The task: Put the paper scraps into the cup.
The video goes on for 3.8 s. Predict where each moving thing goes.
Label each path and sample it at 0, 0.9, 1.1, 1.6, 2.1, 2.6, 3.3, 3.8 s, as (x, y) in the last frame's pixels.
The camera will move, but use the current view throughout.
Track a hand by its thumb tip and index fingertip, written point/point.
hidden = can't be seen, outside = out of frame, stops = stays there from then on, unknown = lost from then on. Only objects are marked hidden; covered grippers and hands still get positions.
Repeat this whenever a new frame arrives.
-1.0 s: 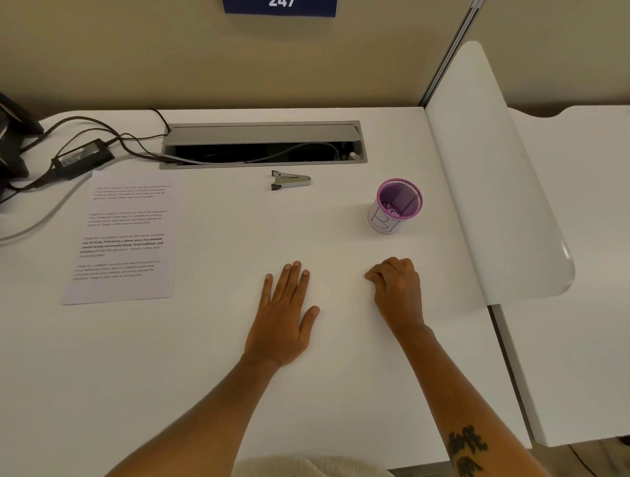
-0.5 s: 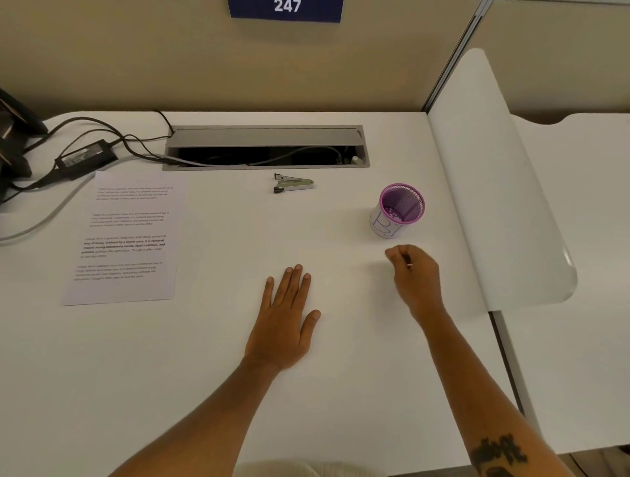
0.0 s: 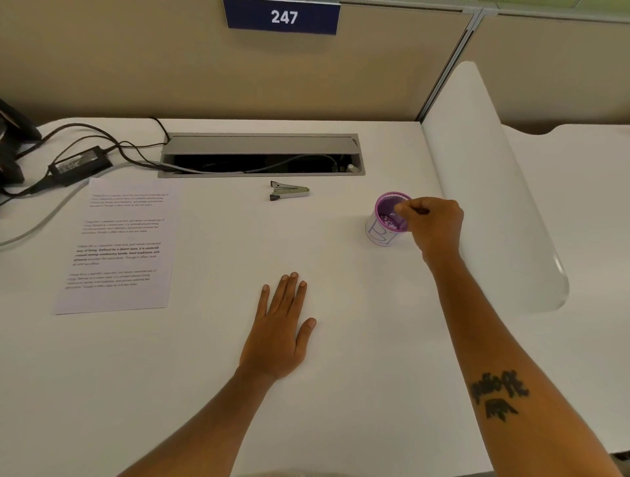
right hand: (400, 205)/(405, 204) (384, 285)/(383, 282) (373, 291)/(377, 288) (375, 286)/(372, 293) (374, 294)/(373, 288) (413, 215)/(408, 218) (413, 208)/(408, 204) (404, 221)/(416, 234)

